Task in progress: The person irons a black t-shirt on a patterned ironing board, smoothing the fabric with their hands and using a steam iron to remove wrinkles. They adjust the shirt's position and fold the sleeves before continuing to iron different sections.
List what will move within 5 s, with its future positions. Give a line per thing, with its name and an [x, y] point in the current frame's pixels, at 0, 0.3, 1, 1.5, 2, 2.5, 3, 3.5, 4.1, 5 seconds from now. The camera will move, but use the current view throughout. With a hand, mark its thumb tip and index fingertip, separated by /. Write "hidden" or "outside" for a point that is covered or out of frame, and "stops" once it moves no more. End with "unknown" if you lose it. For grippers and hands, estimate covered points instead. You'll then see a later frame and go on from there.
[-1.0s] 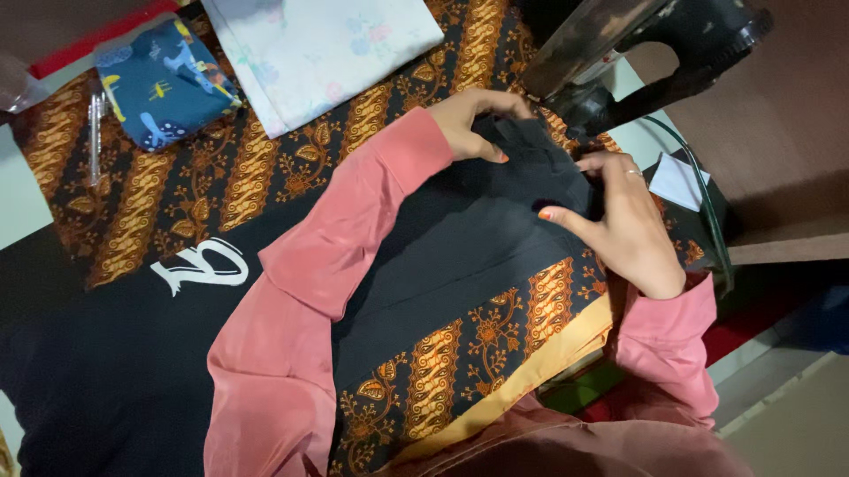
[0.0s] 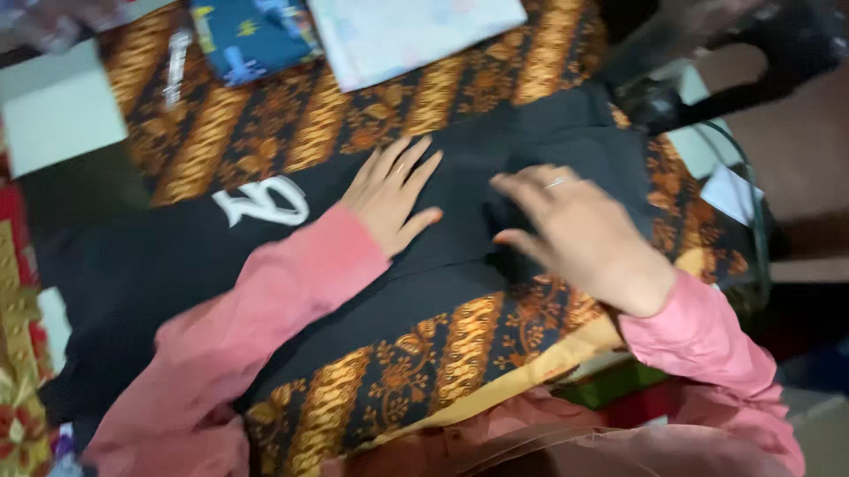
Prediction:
black t-shirt with white lettering: [365, 265] [365, 265] [365, 265] [335, 248] [330, 250] [322, 252] [344, 237] [336, 217] [343, 234] [326, 226]
left hand: [438, 214]/[436, 148] [318, 301]/[293, 242] [196, 422]/[147, 383] [174, 466]/[131, 452] [115, 370]/[83, 356] [90, 345]/[57, 344] [119, 273]/[93, 277] [28, 333]/[13, 312] [132, 379]/[73, 423] [138, 345]/[120, 323]
right hand: [505, 239]/[500, 177] [356, 285]/[318, 242] [139, 341]/[95, 336] [135, 373]/[111, 350] [76, 336]/[52, 324] [23, 330]/outside outside [135, 403]/[114, 401] [71, 319]/[22, 339] [107, 169]/[43, 199]

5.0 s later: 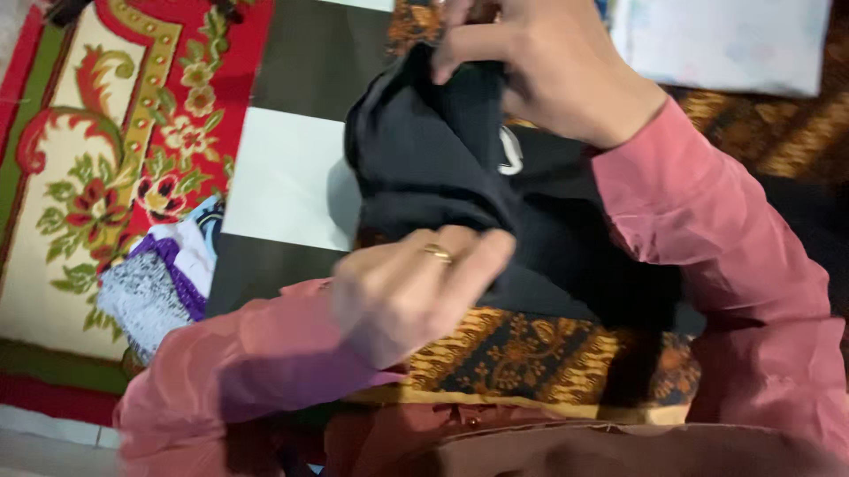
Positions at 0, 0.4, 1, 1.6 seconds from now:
black t-shirt with white lettering: [557, 219] [626, 234] stops
left hand: [472, 248]/[498, 227] [598, 298]/[617, 288] [555, 315]/[551, 312] [565, 316]/[564, 304]
right hand: [495, 72]/[453, 69] [633, 124]/[598, 114] [577, 151]/[551, 135] [610, 128]/[605, 111]

